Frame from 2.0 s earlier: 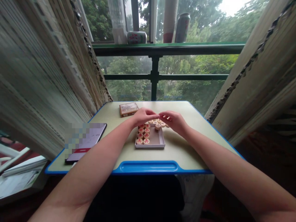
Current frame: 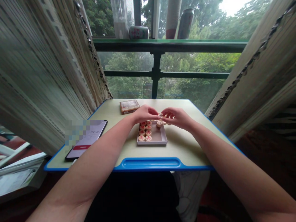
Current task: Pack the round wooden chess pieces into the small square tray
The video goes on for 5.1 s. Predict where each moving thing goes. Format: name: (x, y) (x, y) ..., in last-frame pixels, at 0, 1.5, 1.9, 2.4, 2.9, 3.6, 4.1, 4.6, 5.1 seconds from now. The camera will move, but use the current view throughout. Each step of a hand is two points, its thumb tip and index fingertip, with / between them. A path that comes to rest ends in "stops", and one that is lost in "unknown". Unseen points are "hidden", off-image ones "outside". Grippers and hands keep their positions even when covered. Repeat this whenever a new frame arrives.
round wooden chess piece: (160, 115) (159, 129) stops
left hand: (161, 119)/(159, 117) (159, 132)/(156, 130) (159, 132)/(155, 131) (159, 132)/(155, 130) (159, 132)/(155, 129) (158, 132)/(156, 129) (160, 132)/(155, 129) (154, 105)/(152, 114) (152, 103)/(152, 114)
right hand: (162, 119)/(161, 116) (163, 129)/(160, 129) (164, 119)/(163, 121) (164, 117)/(162, 119) (165, 117)/(163, 119) (163, 119)/(161, 121) (165, 116)/(163, 118) (162, 116)/(159, 113) (171, 114)/(166, 112)

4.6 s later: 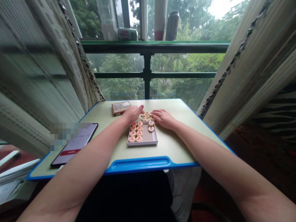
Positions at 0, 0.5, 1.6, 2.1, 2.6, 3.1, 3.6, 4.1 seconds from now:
left hand: (144, 105)/(144, 115) (142, 103)/(144, 114) (146, 106)/(147, 117) (147, 109)/(148, 115) (146, 106)/(147, 112) (141, 104)/(145, 111) (148, 108)/(147, 117) (148, 110)/(148, 116)
right hand: (153, 115)/(151, 113) (163, 113)/(158, 112) (165, 114)/(160, 112) (163, 115)/(159, 114) (155, 118)/(152, 117) (155, 116)/(152, 115) (155, 116)/(151, 116) (154, 117)/(151, 117)

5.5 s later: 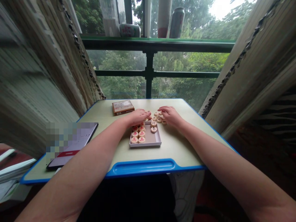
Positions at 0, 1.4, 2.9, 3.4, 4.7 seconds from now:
left hand: (152, 113)/(151, 119) (150, 112)/(151, 115) (152, 129)/(152, 124) (154, 131)/(153, 128) (154, 130)/(152, 127)
right hand: (162, 111)/(156, 111) (158, 112)/(156, 114) (156, 129)/(157, 125) (156, 131)/(156, 129) (161, 115)/(162, 116)

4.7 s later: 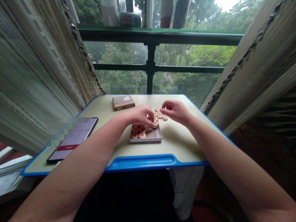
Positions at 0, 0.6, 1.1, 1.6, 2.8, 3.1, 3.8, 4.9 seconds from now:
round wooden chess piece: hidden hidden hidden hidden (146, 101) (141, 103) (138, 111) hidden
left hand: (155, 126)/(153, 122) (152, 111)/(154, 113) (152, 112)/(153, 114) (156, 108)/(154, 112) (147, 98)/(146, 100) (143, 99)/(142, 103) (138, 104)/(137, 108) (141, 101)/(144, 108)
right hand: (162, 110)/(164, 112) (162, 117)/(160, 114) (161, 120)/(160, 117) (158, 114)/(159, 111) (168, 107)/(163, 106) (172, 106)/(168, 107) (166, 109)/(161, 109) (159, 111)/(156, 111)

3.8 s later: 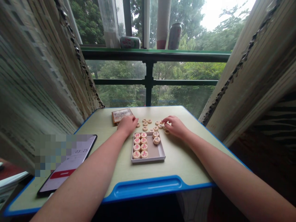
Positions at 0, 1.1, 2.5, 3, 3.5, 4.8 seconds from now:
left hand: (138, 118)/(136, 122) (141, 116)/(144, 122) (155, 136)/(158, 136) (152, 125)/(150, 125) (156, 141)/(157, 133) (156, 149)/(155, 146)
right hand: (166, 123)/(161, 123) (159, 125)/(156, 125) (158, 126)/(157, 126) (158, 128)/(158, 120) (159, 140)/(162, 132) (172, 139)/(175, 141)

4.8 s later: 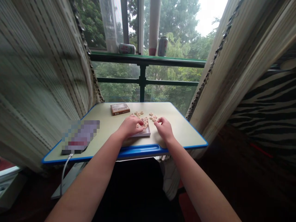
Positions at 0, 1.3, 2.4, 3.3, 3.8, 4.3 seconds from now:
left hand: (144, 128)/(144, 127) (147, 130)/(144, 129) (145, 126)/(144, 128) (134, 100)/(134, 102) (134, 115)/(135, 113) (136, 116)/(136, 113)
right hand: (156, 121)/(158, 123) (151, 125)/(152, 126) (149, 125)/(150, 127) (144, 109)/(141, 109) (148, 112)/(146, 112) (146, 113)/(143, 113)

